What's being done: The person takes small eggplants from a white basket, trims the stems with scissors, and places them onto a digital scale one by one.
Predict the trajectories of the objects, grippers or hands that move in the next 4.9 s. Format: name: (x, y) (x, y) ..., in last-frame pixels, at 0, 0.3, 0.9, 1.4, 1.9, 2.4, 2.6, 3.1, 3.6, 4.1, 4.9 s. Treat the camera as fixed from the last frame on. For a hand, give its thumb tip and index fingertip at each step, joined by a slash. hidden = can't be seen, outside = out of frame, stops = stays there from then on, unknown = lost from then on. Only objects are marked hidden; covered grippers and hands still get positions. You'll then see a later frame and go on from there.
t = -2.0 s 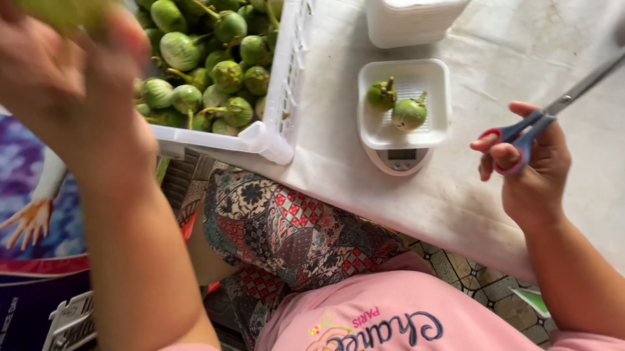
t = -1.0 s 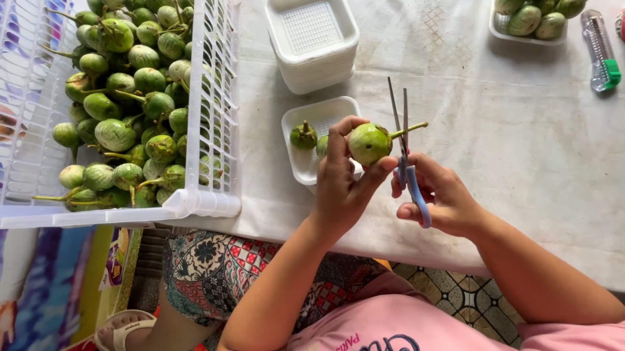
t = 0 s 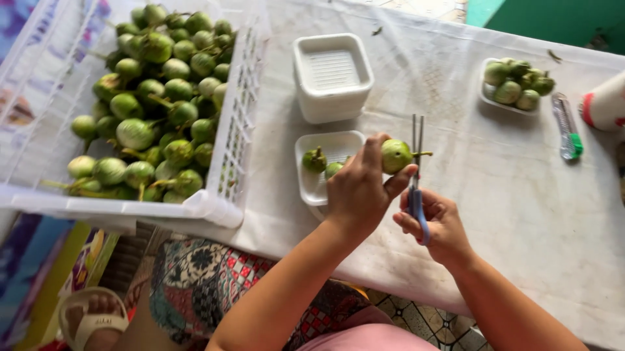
blue and pink handled scissors: (416, 185) (415, 183) (425, 177) (442, 160) (448, 134) (482, 216) (469, 226) (480, 233) (478, 235) (465, 236) (475, 259)
light green eggplant with a dark spot: (394, 156) (393, 159) (406, 169) (256, 146) (274, 185) (268, 177) (280, 179) (293, 187) (294, 189) (291, 198) (337, 183)
left hand: (413, 171)/(384, 140) (411, 170)/(385, 143) (420, 176)/(397, 152) (294, 152)/(258, 124) (290, 191)/(264, 158) (264, 183)/(258, 161) (274, 182)/(270, 161) (290, 196)/(294, 178) (295, 198)/(299, 181) (286, 207)/(288, 186) (343, 193)/(328, 166)
right hand: (391, 214)/(398, 206) (390, 212)/(395, 204) (399, 200)/(405, 203) (406, 183)/(411, 179) (411, 139)/(422, 141) (455, 210)/(475, 212) (452, 218)/(473, 220) (461, 223)/(478, 228) (454, 229)/(472, 231) (437, 235)/(459, 236) (443, 263)/(464, 255)

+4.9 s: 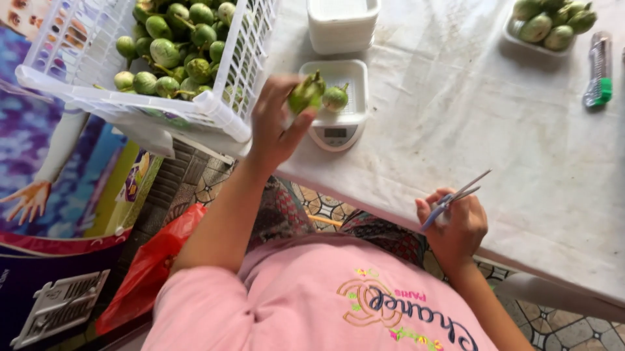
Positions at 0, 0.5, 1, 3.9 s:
blue and pink handled scissors: (451, 200) (479, 201) (468, 71) (491, 112)
light green eggplant with a dark spot: (305, 96) (359, 73) (377, 75) (377, 75)
left hand: (317, 112)/(309, 87) (367, 81)/(355, 59) (320, 112)/(305, 82) unknown
right hand: (418, 201)/(442, 196) (444, 197)/(465, 198) (439, 78)/(450, 70) (484, 95)/(481, 95)

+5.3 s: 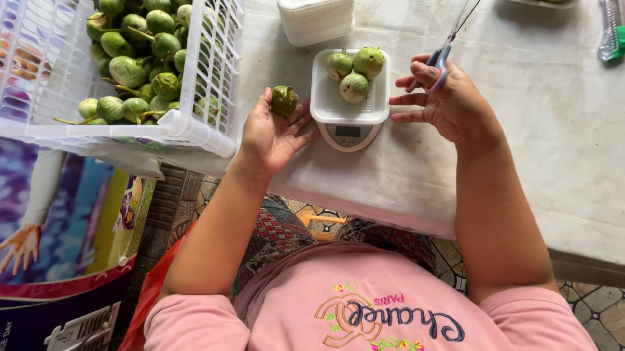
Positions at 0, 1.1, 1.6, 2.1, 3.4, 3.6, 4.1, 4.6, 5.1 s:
blue and pink handled scissors: (446, 47) (467, 53) (445, 67) (449, 68) (449, 71) (505, 63) (521, 44) (502, 67) (429, 71)
green striped eggplant: (284, 99) (402, 1) (419, 15) (421, 26) (413, 29) outside (382, 74) (389, 81) hidden
left hand: (267, 91)/(301, 96) (415, 19)/outside (426, 38)/outside (430, 50)/(422, 1) (425, 44)/(418, 9) (382, 19)/outside (383, 97)/(398, 52) (436, 85)/(427, 52) (439, 85)/(417, 92)
right hand: (415, 66)/(416, 64) (416, 106)/(435, 57) (413, 116)/(422, 94) (412, 112)/(419, 90) (414, 103)/(430, 107) (461, 84)/(494, 73) (469, 77)/(520, 48) (458, 74)/(509, 43) (427, 95)/(443, 55)

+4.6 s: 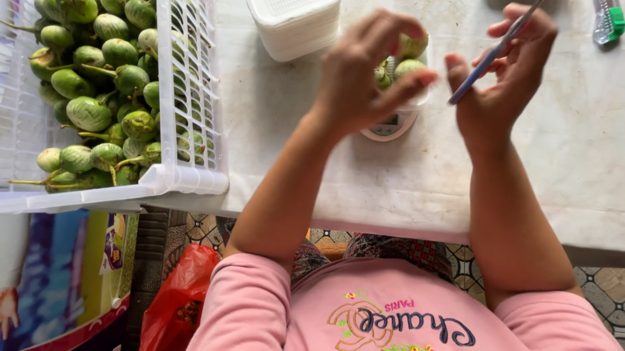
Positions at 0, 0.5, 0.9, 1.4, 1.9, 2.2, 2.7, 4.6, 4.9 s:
blue and pink handled scissors: (498, 49) (422, 61) (435, 52) (538, 30) (538, 33) (533, 33) (508, 34) hidden (463, 47)
green striped eggplant: (382, 76) hidden hidden hidden (407, 73) (378, 75) stops
pale striped eggplant: (410, 73) (410, 73) (410, 73) (405, 75) hidden hidden hidden (331, 76) (331, 76)
left hand: (434, 76)/(419, 41) (438, 75)/(412, 84) (430, 79)/(411, 65) (415, 80)/(385, 73) (397, 89)/(404, 58) (406, 52)/(392, 48) (401, 40)/(383, 35) (51, 42)/(42, 16) outside
right hand: (451, 60)/(503, 23) (421, 86)/(435, 41) (427, 76)/(459, 33) (509, 56)/(549, 14) (509, 59)/(549, 13) (507, 57)/(546, 12) (499, 41)/(515, 15) (471, 41)/(466, 43) (469, 45)/(471, 47)

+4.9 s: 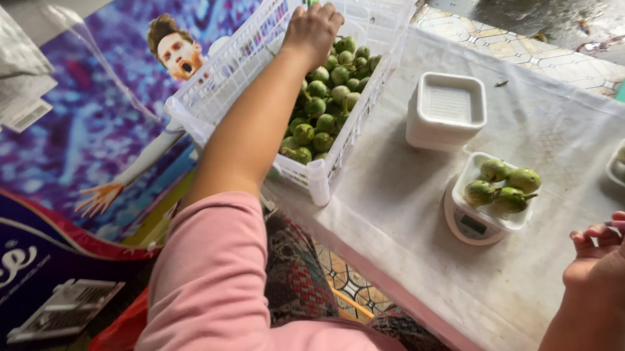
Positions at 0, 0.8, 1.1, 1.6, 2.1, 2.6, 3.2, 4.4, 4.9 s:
blue and pink handled scissors: (615, 224) outside outside outside outside (560, 179) (560, 184) outside outside
dark green eggplant: hidden hidden hidden hidden hidden (541, 111) (549, 142) (519, 131) (512, 150)
right hand: (623, 226)/(624, 228) outside outside outside outside (521, 218)/(545, 180) (525, 212)/(544, 187) outside outside

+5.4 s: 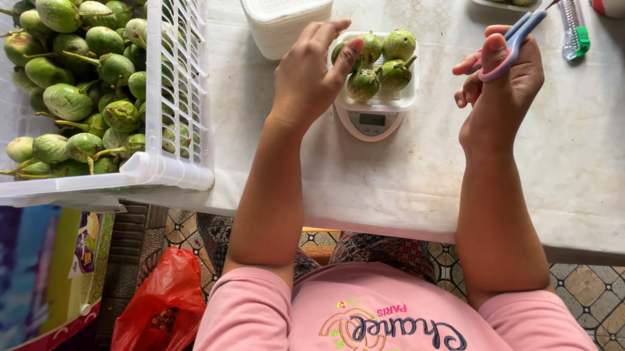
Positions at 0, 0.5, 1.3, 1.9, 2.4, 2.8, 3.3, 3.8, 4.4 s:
blue and pink handled scissors: (522, 29) (520, 31) (490, 33) (488, 21) (495, 29) (489, 33) (487, 34) (492, 34) (485, 36)
light green eggplant with a dark spot: (399, 45) (399, 45) (399, 45) (399, 45) (423, 46) (421, 44) (409, 47) (405, 49) (398, 52)
small eggplant with a dark cap: (369, 47) (369, 47) (369, 47) (369, 47) (377, 47) (382, 48) stops
left hand: (359, 41)/(348, 25) (353, 36)/(345, 21) (353, 52)/(357, 38) (384, 46)/(374, 9) (394, 45)/(395, 37) (392, 48)/(391, 37) (370, 39)/(366, 33) (373, 55)/(363, 35) (370, 63)/(375, 19)
right hand: (499, 32)/(488, 39) (496, 37)/(485, 40) (457, 55)/(459, 35) (462, 43)/(460, 15) (500, 35)/(467, 19) (486, 41)/(465, 19) (495, 33)/(461, 27) (496, 36)/(462, 29) (492, 40)/(457, 33)

